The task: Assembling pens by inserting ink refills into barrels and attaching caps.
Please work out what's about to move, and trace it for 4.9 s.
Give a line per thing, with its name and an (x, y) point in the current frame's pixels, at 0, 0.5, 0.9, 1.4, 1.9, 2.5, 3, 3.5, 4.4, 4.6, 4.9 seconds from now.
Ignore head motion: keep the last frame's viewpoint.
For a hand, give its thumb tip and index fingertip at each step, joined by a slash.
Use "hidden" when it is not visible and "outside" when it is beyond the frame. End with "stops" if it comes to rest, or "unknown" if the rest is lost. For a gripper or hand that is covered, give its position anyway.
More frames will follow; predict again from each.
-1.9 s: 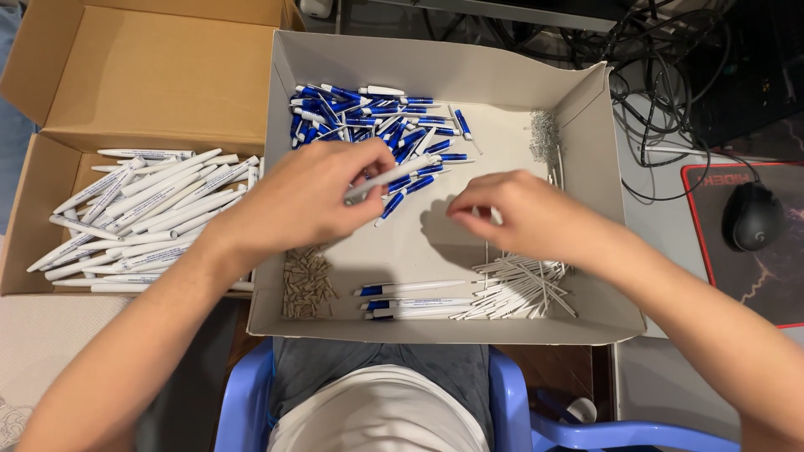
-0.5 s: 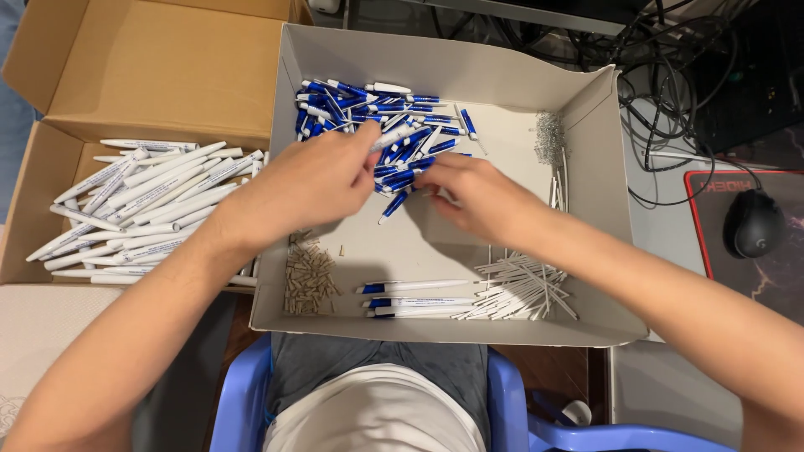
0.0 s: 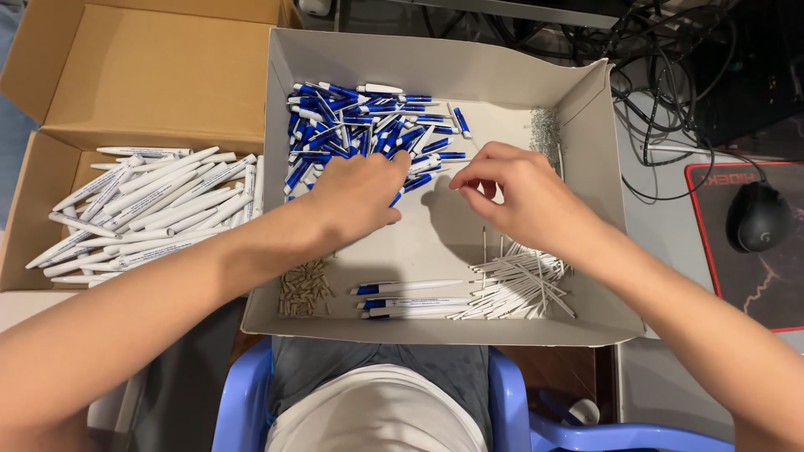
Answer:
white pen barrel: (389, 139) (407, 138) (381, 140) (383, 143) (376, 128) (374, 125) (379, 131) (384, 136) (388, 140) (394, 147) (404, 156)
blue pen cap with white clip: hidden hidden (407, 180) (417, 181) (413, 166) (412, 167) (416, 171) (418, 174) (424, 181) (433, 189) (437, 196)
small beige plastic pen insert: hidden hidden (450, 174) (447, 183) (441, 184) (435, 193) (432, 189) hidden hidden hidden hidden
left hand: (389, 209)/(393, 178) (398, 194)/(394, 179) (404, 197)/(385, 172) (408, 202)/(390, 172) (411, 180)/(390, 158) (413, 172)/(390, 157) (419, 176)/(394, 161) (424, 181)/(397, 164) (417, 190)/(393, 174) (420, 199)/(393, 182) (422, 210)/(395, 192)
right hand: (467, 190)/(453, 189) (474, 184)/(466, 175) (464, 179)/(455, 170) (461, 186)/(455, 177) (455, 189)/(443, 183) (449, 199)/(437, 198) (446, 194)/(436, 200) (440, 196)/(427, 196) (446, 197)/(430, 177) (447, 194)/(425, 183) (451, 190)/(433, 189)

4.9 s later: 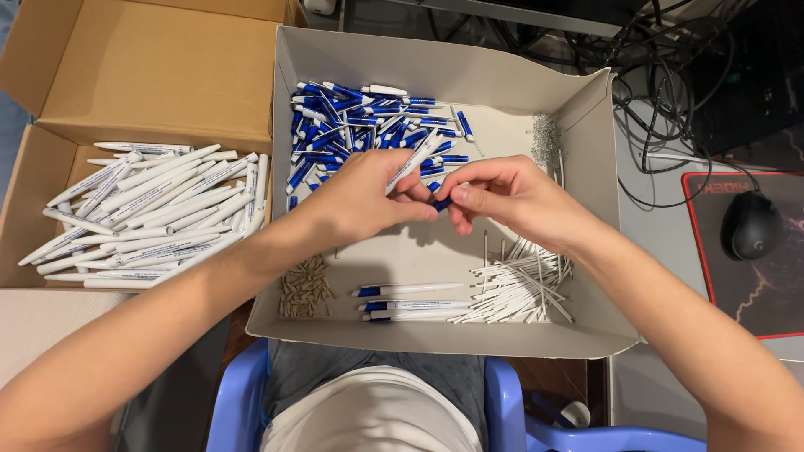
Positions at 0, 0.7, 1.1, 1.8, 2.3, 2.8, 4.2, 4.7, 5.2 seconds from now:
white pen barrel: (411, 162) (412, 162) (410, 161) (407, 159) (397, 183) (399, 219) (394, 231) (393, 235) (403, 222)
blue pen cap with white clip: (442, 202) (444, 202) (444, 196) (448, 198) (511, 160) (497, 197) (458, 231) (452, 235) (457, 225)
left hand: (427, 216)/(401, 197) (427, 218)/(402, 199) (422, 214)/(399, 196) (432, 208)/(403, 194) (393, 187)/(399, 192) (396, 227)/(415, 214) (396, 235)/(409, 229) (398, 238)/(413, 228) (405, 232)/(429, 214)
right hand: (456, 196)/(438, 195) (456, 205)/(439, 194) (459, 196)/(434, 189) (450, 199)/(438, 184) (503, 175)/(495, 155) (498, 206)/(479, 184) (466, 237)/(451, 226) (461, 239)/(446, 230) (461, 229)/(447, 221)

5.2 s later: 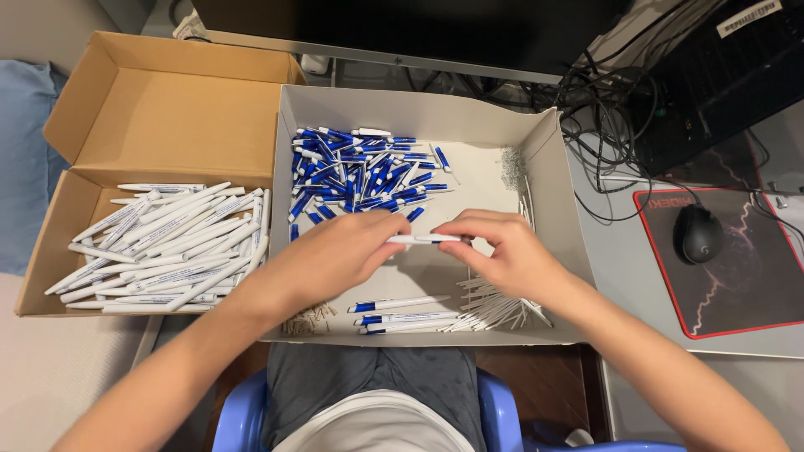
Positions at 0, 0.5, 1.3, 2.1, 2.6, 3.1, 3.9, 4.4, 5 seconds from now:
white pen barrel: (394, 239) (406, 207) (412, 206) (418, 201) (413, 209) (412, 209) (410, 206) (409, 206) (402, 211)
blue pen cap with white clip: (440, 239) (445, 206) (453, 201) (444, 201) (442, 207) (443, 206) (443, 203) (449, 202) (448, 208)
left hand: (396, 246)/(416, 231) (406, 210)/(419, 195) (410, 211)/(421, 204) (414, 201)/(418, 201) (418, 213)/(426, 200) (418, 214)/(424, 204) (415, 211)/(425, 197) (413, 212)/(427, 197) (406, 217)/(411, 204)
right hand: (443, 242)/(431, 236) (452, 202)/(439, 202) (451, 202)/(435, 209) (443, 215)/(436, 190) (446, 203)/(441, 226) (449, 202)/(440, 209) (451, 203)/(443, 218) (449, 204)/(441, 205) (450, 205)/(441, 216)

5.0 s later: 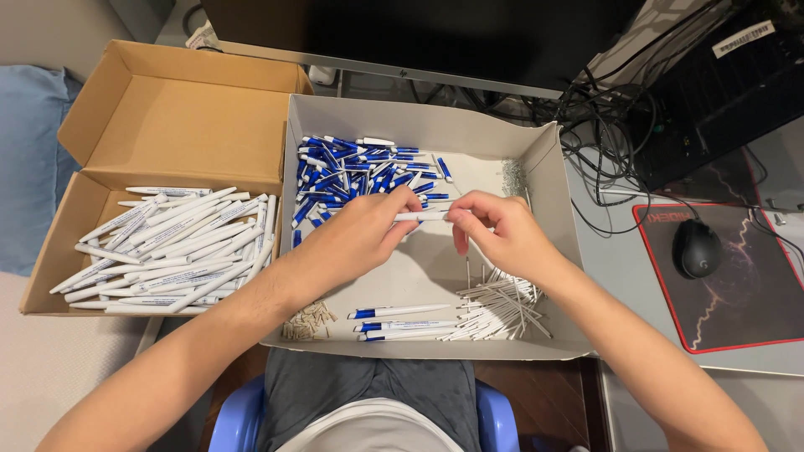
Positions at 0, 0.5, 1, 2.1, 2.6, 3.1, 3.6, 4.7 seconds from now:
white pen barrel: (406, 217) (404, 216) (403, 219) (403, 221) (412, 239) (415, 249) (411, 254) hidden
blue pen cap with white clip: (451, 216) (452, 213) (451, 216) (452, 217) (439, 189) (442, 199) (441, 207) (377, 262)
left hand: (410, 223)/(415, 211) (410, 220)/(419, 199) (406, 226)/(415, 207) (409, 226)/(421, 211) (427, 229)/(430, 234) (432, 242)/(432, 244) (426, 248)/(436, 222) (338, 235)/(341, 229)
right hand: (453, 213)/(444, 224) (455, 220)/(449, 213) (453, 220)/(445, 218) (450, 225)/(440, 215) (459, 208)/(459, 150) (439, 222)/(435, 175) (440, 223)/(431, 184) (389, 268)/(367, 254)

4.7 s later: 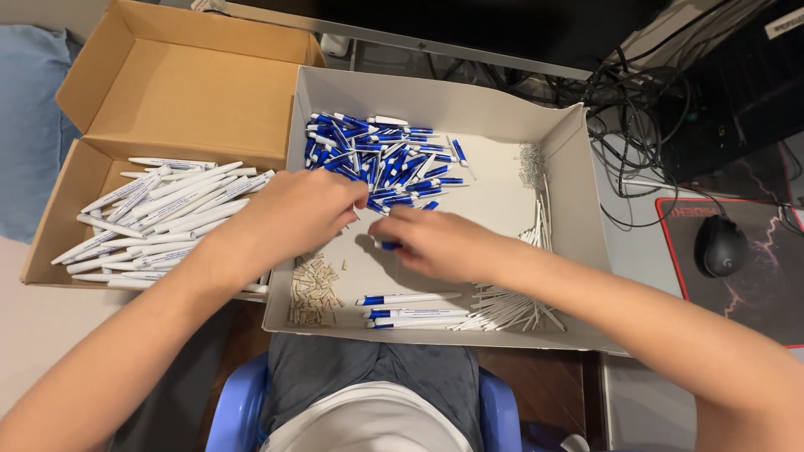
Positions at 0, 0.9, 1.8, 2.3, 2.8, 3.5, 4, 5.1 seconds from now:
blue pen cap with white clip: (389, 245) (380, 291) stops
thin white ink refill: hidden (483, 261) (489, 254) (501, 158) (425, 187) (430, 160) (443, 197) (422, 202)
left hand: (350, 215)/(352, 209) (342, 255)/(342, 258) (341, 248)/(343, 251) (381, 214)/(383, 211) (418, 193)/(424, 186) (390, 171)/(387, 163) (406, 203)/(405, 186) (410, 201)/(425, 208)
right hand: (402, 252)/(379, 236) (488, 237)/(486, 238) (487, 231)/(492, 230) (511, 180)/(501, 166) (430, 195)/(426, 181) (526, 158)/(526, 161) (530, 169)/(534, 155) (519, 148)/(528, 146)

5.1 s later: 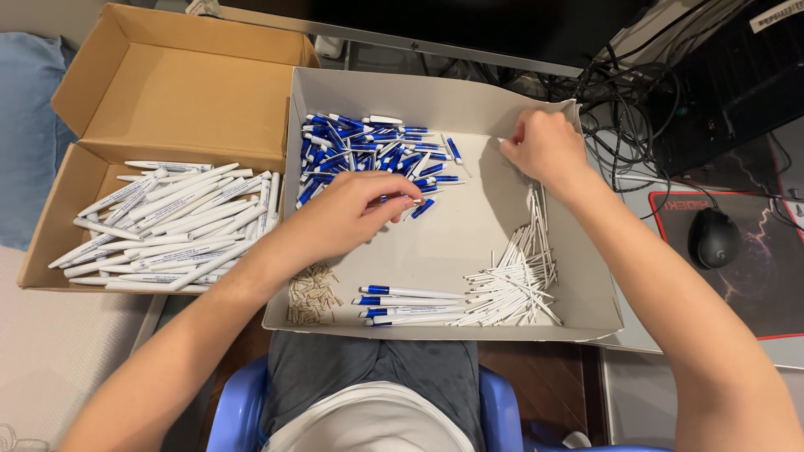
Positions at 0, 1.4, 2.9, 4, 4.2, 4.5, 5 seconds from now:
thin white ink refill: (416, 201) (415, 210) (424, 213) (427, 218) (428, 214) (436, 191) (429, 187)
left hand: (403, 200)/(419, 206) (410, 211)/(421, 216) (408, 218)/(428, 221) (411, 224)/(432, 220) (416, 219)/(434, 217) (383, 163)/(391, 135) (221, 198)/(217, 208)
right hand: (512, 146)/(520, 145) (443, 208)/(438, 205) (444, 206)/(437, 218) (442, 214)/(448, 240) (439, 204)/(439, 232) (460, 193)/(451, 189) (466, 190)/(454, 202)

